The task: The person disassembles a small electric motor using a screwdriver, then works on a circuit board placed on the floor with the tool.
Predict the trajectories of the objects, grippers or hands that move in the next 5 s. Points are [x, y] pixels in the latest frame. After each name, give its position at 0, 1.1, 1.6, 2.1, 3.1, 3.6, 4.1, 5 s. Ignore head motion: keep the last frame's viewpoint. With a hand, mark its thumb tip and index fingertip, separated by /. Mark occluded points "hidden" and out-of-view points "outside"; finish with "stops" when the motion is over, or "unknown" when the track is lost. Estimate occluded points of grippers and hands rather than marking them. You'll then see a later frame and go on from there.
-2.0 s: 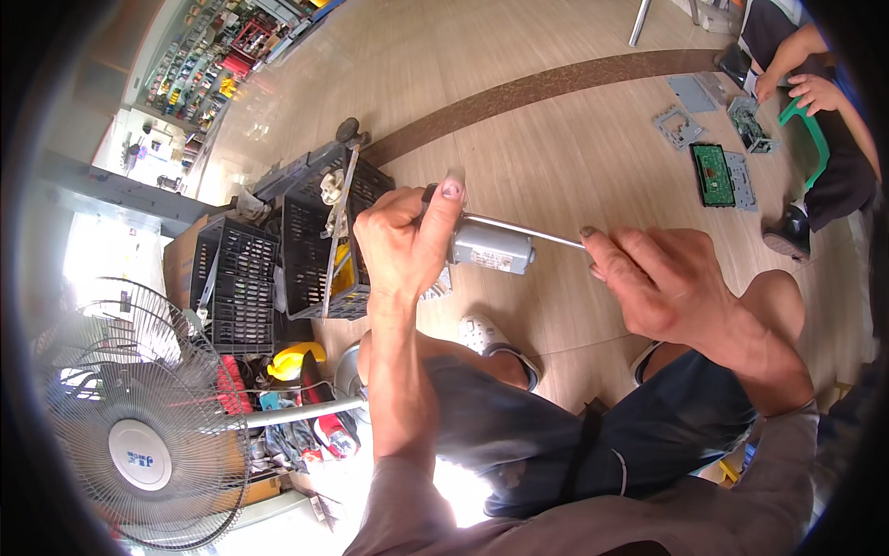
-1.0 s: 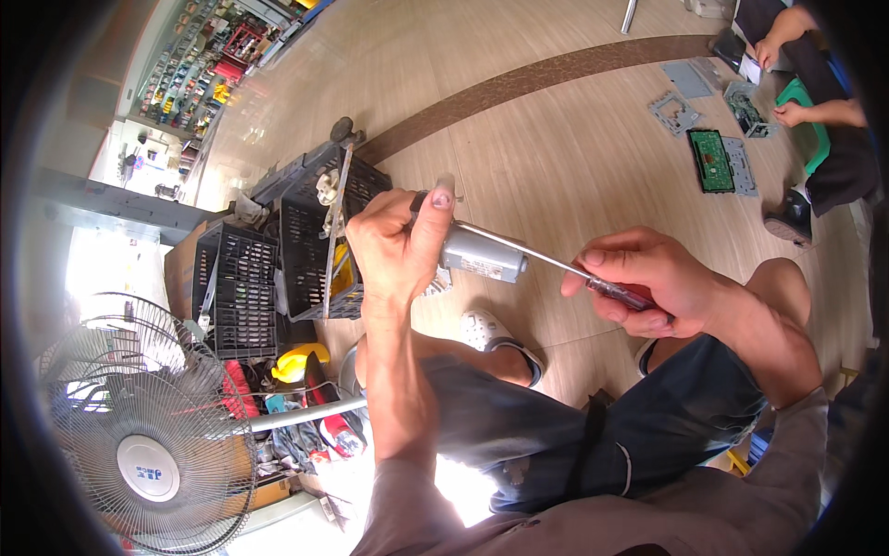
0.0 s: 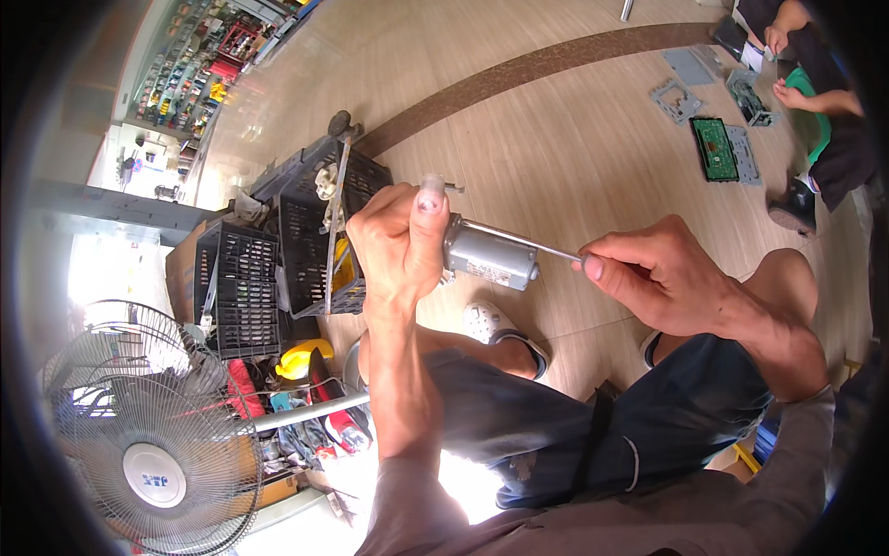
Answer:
small silver electric gear motor: [469, 249] [474, 226] stops
red-handled screwdriver: [574, 257] [589, 229] [583, 228] [585, 221] [581, 230] [582, 228] [583, 228] [569, 255]
left hand: [437, 183]/[433, 215] [438, 146]/[434, 213] [437, 147]/[434, 214] [438, 148]/[435, 220] [436, 148]/[432, 214] [431, 150]/[431, 214] [434, 149]/[433, 214] [446, 150]/[434, 213]
right hand: [598, 267]/[605, 275] [625, 248]/[608, 225] [618, 250]/[605, 223] [624, 243]/[602, 214] [624, 252]/[600, 224] [625, 252]/[603, 222] [632, 248]/[607, 223] [599, 271]/[593, 255]

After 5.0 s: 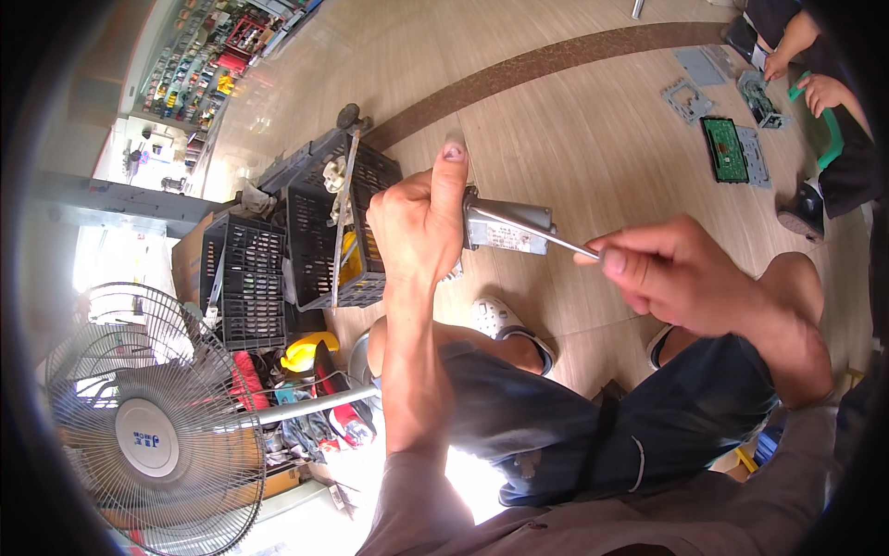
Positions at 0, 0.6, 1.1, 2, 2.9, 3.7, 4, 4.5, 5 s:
small silver electric gear motor: [486, 224] [485, 221] [483, 226] [494, 236] [459, 197] [462, 202] [461, 201] [465, 201] [483, 213]
red-handled screwdriver: [581, 250] [587, 225] [581, 241] [593, 244] [606, 221] [596, 227] [594, 232] [591, 231] [601, 248]
left hand: [458, 141]/[445, 205] [449, 144]/[441, 208] [459, 148]/[445, 206] [476, 161]/[453, 213] [402, 122]/[434, 155] [405, 122]/[437, 175] [405, 122]/[433, 180] [407, 120]/[436, 184] [428, 128]/[447, 202]
right hand: [611, 267]/[606, 250] [642, 248]/[610, 214] [607, 253]/[588, 245] [614, 256]/[612, 246] [645, 244]/[634, 221] [641, 248]/[625, 225] [642, 251]/[623, 227] [635, 250]/[620, 228] [632, 257]/[621, 246]

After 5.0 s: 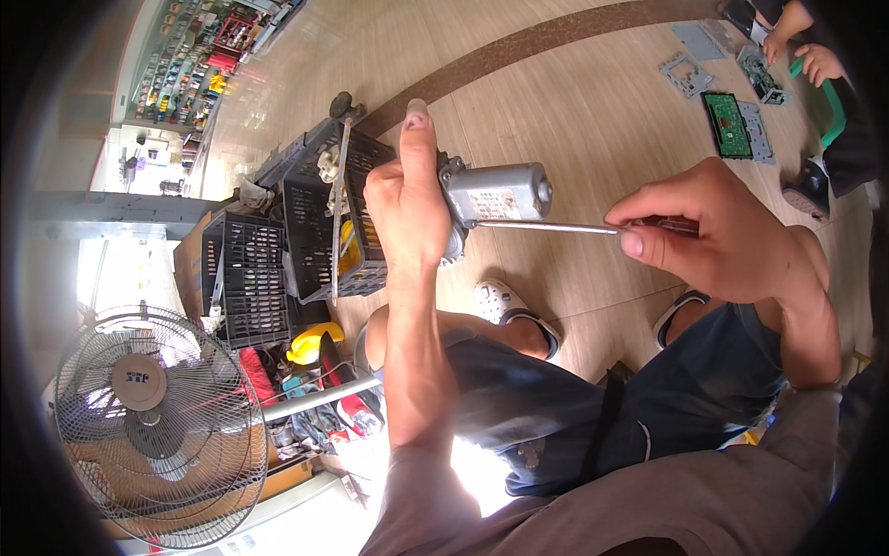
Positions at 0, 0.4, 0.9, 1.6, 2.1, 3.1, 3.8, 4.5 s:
small silver electric gear motor: [474, 196] [479, 204] [475, 189] [500, 177] [498, 178] [489, 183] [513, 176] [511, 170]
red-handled screwdriver: [600, 229] [597, 239] [606, 209] [641, 161] [647, 171] [639, 173] [662, 182] [657, 151]
left hand: [411, 110]/[436, 186] [427, 120]/[435, 193] [424, 112]/[445, 185] [453, 106]/[477, 161] [447, 105]/[483, 157] [438, 111]/[464, 161] [456, 98]/[497, 152] [445, 96]/[490, 155]
right hand: [633, 238]/[621, 226] [623, 227]/[616, 252] [643, 206]/[624, 175] [676, 109]/[664, 70] [693, 129]/[688, 122] [721, 153]/[710, 111] [754, 145]/[731, 98] [736, 102]/[727, 62]

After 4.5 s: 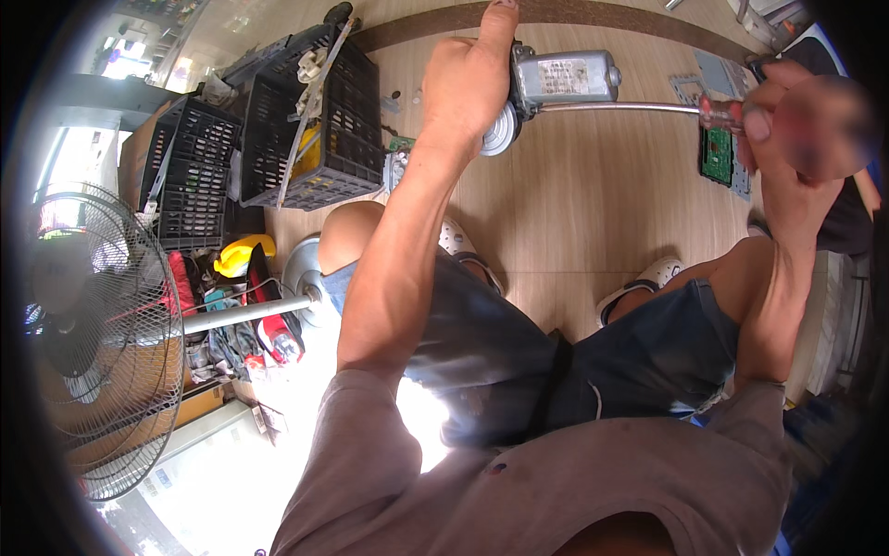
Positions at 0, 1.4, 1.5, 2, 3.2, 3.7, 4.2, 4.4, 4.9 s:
small silver electric gear motor: [536, 83] [552, 108] [553, 109] [556, 109] [538, 106] [528, 108] [520, 101] [516, 105] [514, 95]
red-handled screwdriver: [681, 108] [711, 90] [706, 95] [692, 95] [663, 107] [642, 130] [651, 112] [647, 112] [653, 102]
left hand: outside/[515, 68] [520, 22]/[511, 104] [521, 22]/[512, 104] [526, 18]/[518, 102] [516, 23]/[496, 94] [518, 24]/[490, 86] [496, 10]/[474, 83] [496, 21]/[473, 91] [488, 9]/[469, 84]
right hand: [758, 96]/[758, 70] [830, 120]/[810, 87] [824, 116]/[808, 92] [784, 105]/[773, 90] [741, 107]/[712, 115] [678, 169]/[684, 127] [696, 120]/[672, 118] [695, 152]/[692, 109] [711, 123]/[710, 100]

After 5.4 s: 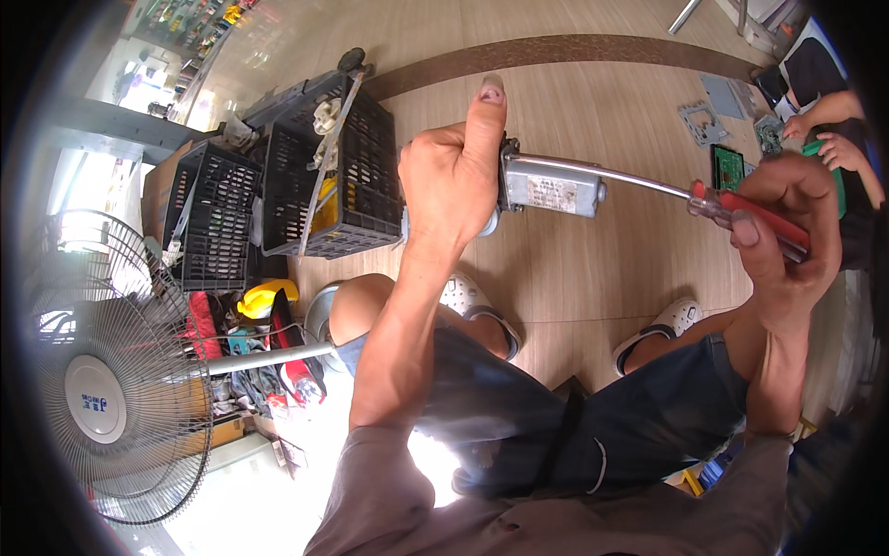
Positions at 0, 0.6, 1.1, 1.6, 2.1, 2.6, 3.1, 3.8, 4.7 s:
small silver electric gear motor: [525, 185] [521, 182] [517, 179] [511, 179] [514, 184] [515, 185] [508, 184] [501, 196] [506, 199]
red-handled screwdriver: [671, 189] [671, 189] [694, 182] [684, 183] [684, 181] [665, 188] [648, 194] [636, 209] [631, 216]
right hand: [753, 193]/[756, 145] [745, 230]/[768, 170] [772, 201]/[775, 194] [775, 215]/[769, 206] [784, 202]/[771, 192] unknown

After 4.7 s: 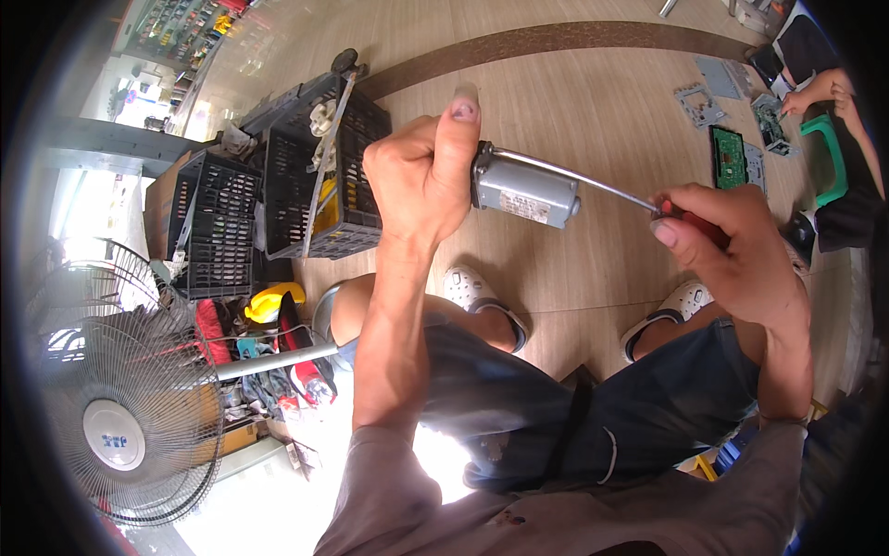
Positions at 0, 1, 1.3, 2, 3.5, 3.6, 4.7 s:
small silver electric gear motor: [501, 186] [514, 187] [511, 181] [509, 181] [562, 130] [558, 121] [533, 102]
red-handled screwdriver: [629, 197] [642, 190] [643, 181] [641, 175] [639, 60] [649, 45] [633, 92]
left hand: [472, 100]/[459, 150] [478, 97]/[469, 154] [474, 96]/[463, 156] [466, 97]/[462, 153] [430, 33]/[508, 63] [400, 37]/[493, 51] [437, 59]/[503, 61]
right hand: [653, 240]/[651, 214] [683, 198]/[676, 188] [676, 211]/[680, 175] [668, 205]/[678, 166] [613, 150]/[619, 112] [620, 136]/[623, 112] [615, 106]/[595, 153]

